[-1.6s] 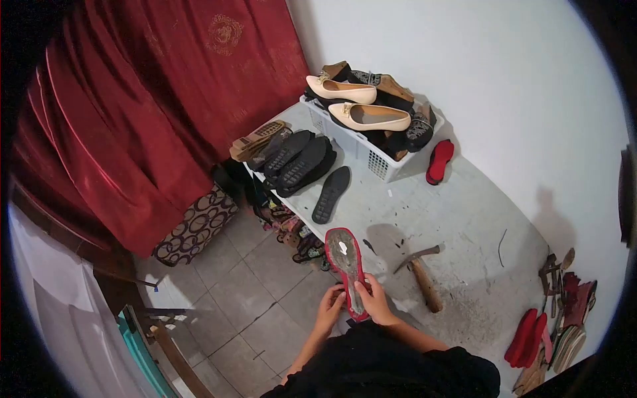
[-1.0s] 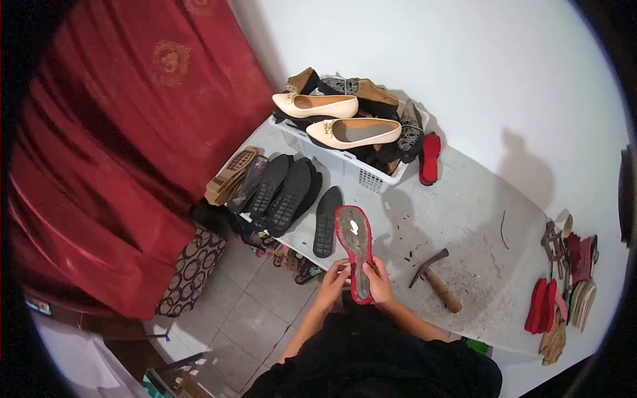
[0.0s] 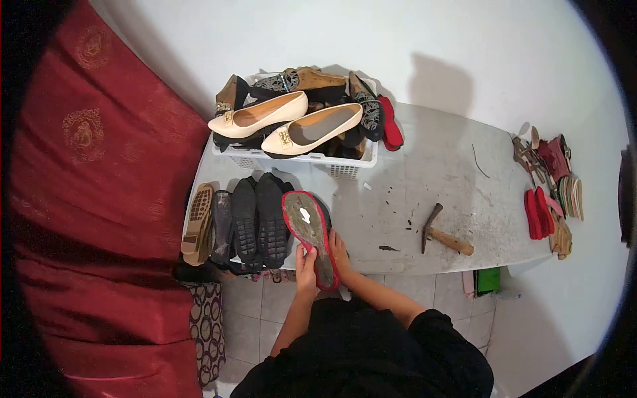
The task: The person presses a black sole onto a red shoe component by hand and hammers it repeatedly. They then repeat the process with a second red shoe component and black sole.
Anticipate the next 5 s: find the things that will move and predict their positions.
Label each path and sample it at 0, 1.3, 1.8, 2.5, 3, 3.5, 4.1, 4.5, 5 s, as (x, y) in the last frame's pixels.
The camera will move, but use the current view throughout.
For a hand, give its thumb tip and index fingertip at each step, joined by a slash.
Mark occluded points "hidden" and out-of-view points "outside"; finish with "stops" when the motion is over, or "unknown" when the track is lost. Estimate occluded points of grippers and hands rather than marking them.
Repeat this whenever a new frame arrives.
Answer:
red fabric-covered insole: (314, 239) (387, 203) (393, 208) (399, 210) (403, 212) (407, 212) (410, 214) (414, 211) (415, 215)
black rubber sole: (323, 219) (402, 209) (393, 213) (397, 213) (400, 216) (403, 216) (408, 217) stops
left hand: (311, 248)/(310, 240) (385, 209)/(387, 202) (385, 215)/(386, 209) (397, 218)/(387, 214) (398, 222)/(389, 216) (410, 227)/(406, 222) (414, 228)/(410, 221) (415, 214)/(398, 195) (425, 223)/(409, 192)
right hand: (321, 249)/(322, 229) (414, 215)/(412, 205) (408, 217)/(412, 204) (413, 217)/(416, 204) (414, 211)/(406, 212) (418, 209)/(409, 211) (432, 214)/(428, 210) (424, 200)/(421, 195) (424, 207)/(422, 200)

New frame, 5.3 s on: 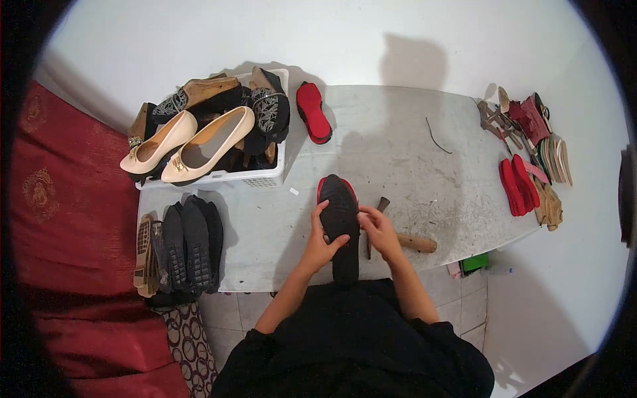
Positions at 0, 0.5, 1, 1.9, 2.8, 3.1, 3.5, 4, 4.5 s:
red fabric-covered insole: (339, 226) (340, 227) (338, 228) (342, 231) (341, 228) (338, 219) (335, 208) (338, 215) (324, 213)
black rubber sole: (340, 228) (341, 229) (339, 230) (344, 233) (343, 229) (339, 221) (338, 210) (341, 217) (326, 215)
wooden-handled hammer: (401, 240) (398, 238) (405, 210) (373, 215) (380, 214) (380, 212) (380, 204) (370, 206) (361, 215)
left hand: (348, 237)/(325, 202) (350, 238)/(326, 203) (350, 240)/(325, 205) (353, 244)/(329, 208) (352, 241)/(329, 207) (347, 229)/(323, 196) (347, 219)/(323, 184) (350, 228)/(327, 194) (337, 222)/(311, 190)
right hand: (358, 218)/(358, 206) (390, 244)/(395, 230) (402, 209)/(403, 210) (361, 220)/(371, 204) (373, 218)/(382, 206) (373, 215)/(381, 202) (371, 206)/(381, 192) (358, 209)/(367, 195) (352, 223)/(359, 210)

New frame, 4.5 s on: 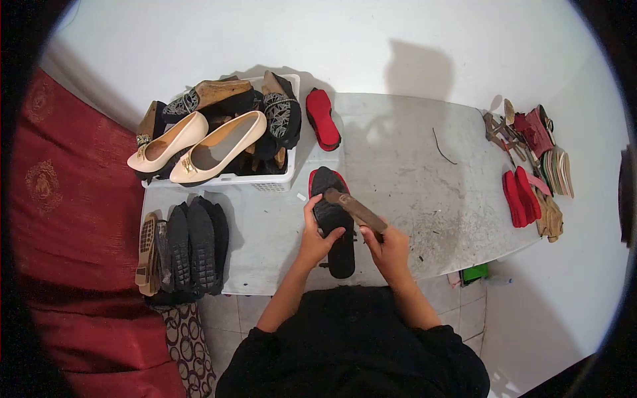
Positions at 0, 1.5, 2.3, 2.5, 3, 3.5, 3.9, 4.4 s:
red fabric-covered insole: (332, 220) (332, 226) (328, 227) (324, 226) stops
black rubber sole: (334, 222) (334, 228) (330, 228) (326, 227) stops
wooden-handled hammer: (370, 224) (362, 245) (368, 248) (365, 251) (366, 249) (370, 249) (374, 263) (375, 271)
left hand: (345, 230)/(321, 197) (341, 235)/(318, 203) (339, 234)/(313, 201) (334, 232)/(309, 202) (334, 230)/(305, 200) (333, 229)/(306, 200) (331, 227)/(300, 200) (335, 223)/(303, 196)
right hand: (361, 231)/(368, 219) (353, 253)/(359, 236) (361, 258)/(367, 239) (357, 260)/(362, 241) (357, 257)/(362, 238) (363, 254)/(368, 237) (367, 272)/(372, 254) (365, 279)/(372, 263)

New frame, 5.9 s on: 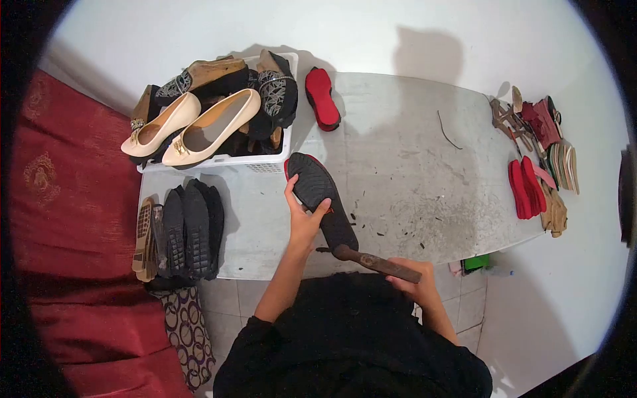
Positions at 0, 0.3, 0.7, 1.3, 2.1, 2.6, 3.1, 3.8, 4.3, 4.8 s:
red fabric-covered insole: (321, 204) (322, 204) (325, 204) (328, 208) (341, 210) (346, 211) (339, 207) (332, 210) stops
black rubber sole: (323, 205) (324, 205) (327, 205) (331, 210) (344, 211) (348, 213) (341, 209) (334, 211) stops
wooden-handled hammer: (390, 271) (393, 267) (393, 263) (397, 248) (388, 226) (383, 209) (388, 221) (381, 237) (372, 243) (372, 248)
left hand: (331, 201)/(298, 176) (333, 204)/(300, 178) (336, 205)/(302, 175) (339, 211)/(307, 181) (353, 220)/(326, 186) (356, 226)/(329, 189) (351, 219)/(322, 184) (345, 220)/(317, 187) stops
right hand: (387, 278)/(388, 264) (390, 272)/(393, 258) (387, 268)/(391, 255) (390, 255)/(395, 239) (382, 229)/(389, 215) (374, 215)/(382, 197) (379, 227)/(387, 214) (376, 238)/(382, 228) (366, 247)/(370, 233) (368, 251)/(372, 239)

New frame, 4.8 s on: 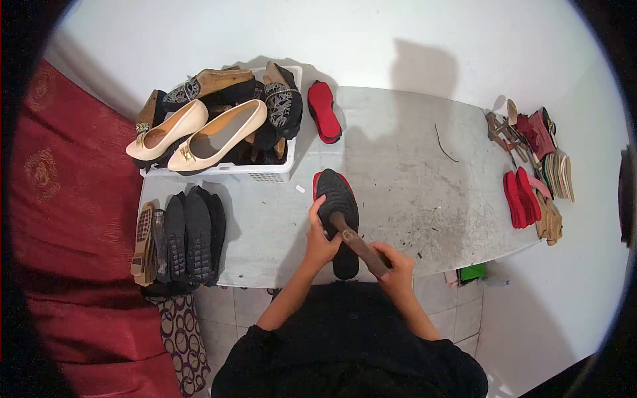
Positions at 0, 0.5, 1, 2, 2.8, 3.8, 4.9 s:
red fabric-covered insole: (337, 221) (334, 219) (342, 221) (337, 222) (317, 215) (309, 215) (312, 217)
black rubber sole: (339, 223) (336, 221) (344, 223) (339, 223) (320, 216) (312, 216) (315, 218)
wooden-handled hammer: (373, 256) (379, 250) (385, 238) (388, 229) (382, 262) (376, 279) (401, 239)
left hand: (346, 230)/(323, 197) (346, 227)/(319, 194) (354, 233)/(328, 198) (348, 232)/(322, 200) (330, 220)/(296, 192) (320, 216)/(285, 193) (322, 219)/(287, 195)
right hand: (369, 258)/(373, 246) (372, 252)/(378, 241) (378, 243)/(386, 229) (382, 232)/(390, 220) (378, 270)/(382, 255) (372, 285)/(376, 269) (393, 241)/(401, 230)

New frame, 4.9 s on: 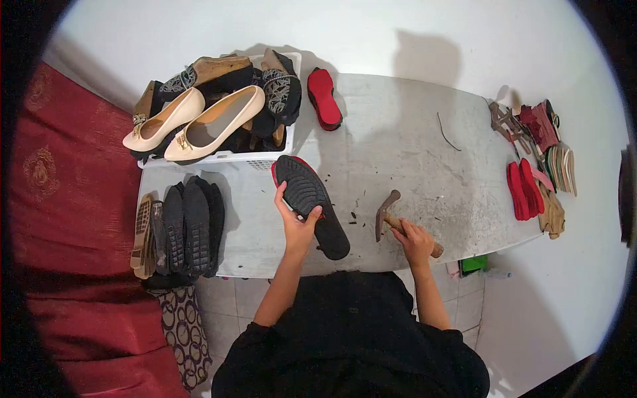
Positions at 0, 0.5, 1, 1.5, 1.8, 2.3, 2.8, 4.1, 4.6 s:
red fabric-covered insole: (312, 205) (325, 208) (338, 211) (341, 216) (346, 218) (349, 217) (327, 217) (328, 94) (324, 93)
black rubber sole: (315, 206) (327, 209) (338, 212) (339, 218) (341, 219) (341, 219) (325, 223) (329, 96) (325, 95)
left hand: (322, 207)/(285, 182) (336, 213)/(299, 184) (348, 216)/(310, 183) (345, 220)/(311, 188) (344, 221)/(315, 188) (337, 225)/(318, 190) (323, 212)/(321, 201) (320, 87)/(310, 82) (318, 86)/(309, 82)
right hand: (395, 231)/(403, 219) (388, 235)/(396, 225) (367, 221)/(346, 237) (348, 223)/(345, 254) (347, 225)/(346, 255) (348, 230)/(345, 252) (344, 232)/(353, 243) (336, 104)/(342, 106) (330, 99)/(336, 104)

